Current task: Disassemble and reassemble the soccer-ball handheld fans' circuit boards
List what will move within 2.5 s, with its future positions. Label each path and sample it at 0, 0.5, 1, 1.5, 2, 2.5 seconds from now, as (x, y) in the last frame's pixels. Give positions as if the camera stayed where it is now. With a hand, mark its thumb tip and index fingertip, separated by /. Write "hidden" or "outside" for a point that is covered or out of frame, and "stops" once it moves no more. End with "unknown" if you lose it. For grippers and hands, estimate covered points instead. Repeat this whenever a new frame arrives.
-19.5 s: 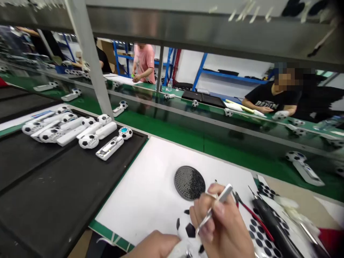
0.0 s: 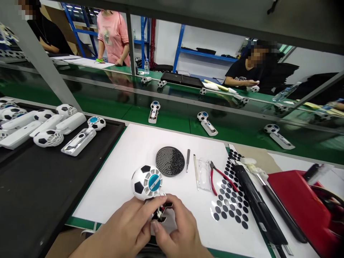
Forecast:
soccer-ball handheld fan: (152, 196) (156, 183) (161, 167) (122, 177) (131, 183) (138, 189)
black circuit board: (160, 211) (148, 208) (135, 204) (120, 199) (123, 201) (125, 203)

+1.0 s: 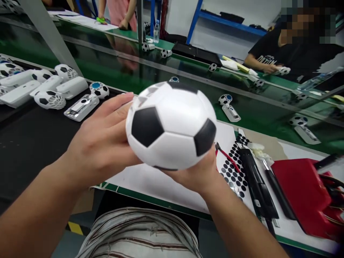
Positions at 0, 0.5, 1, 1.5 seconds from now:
soccer-ball handheld fan: (171, 133) (127, 140) (136, 149) (142, 156)
black circuit board: (139, 166) (125, 160) (128, 164) (130, 167)
left hand: (136, 136)/(141, 142) (141, 161)/(131, 140) unknown
right hand: (170, 145)/(163, 132) (140, 167)/(129, 165) (146, 200)/(137, 209) (219, 171)/(224, 152)

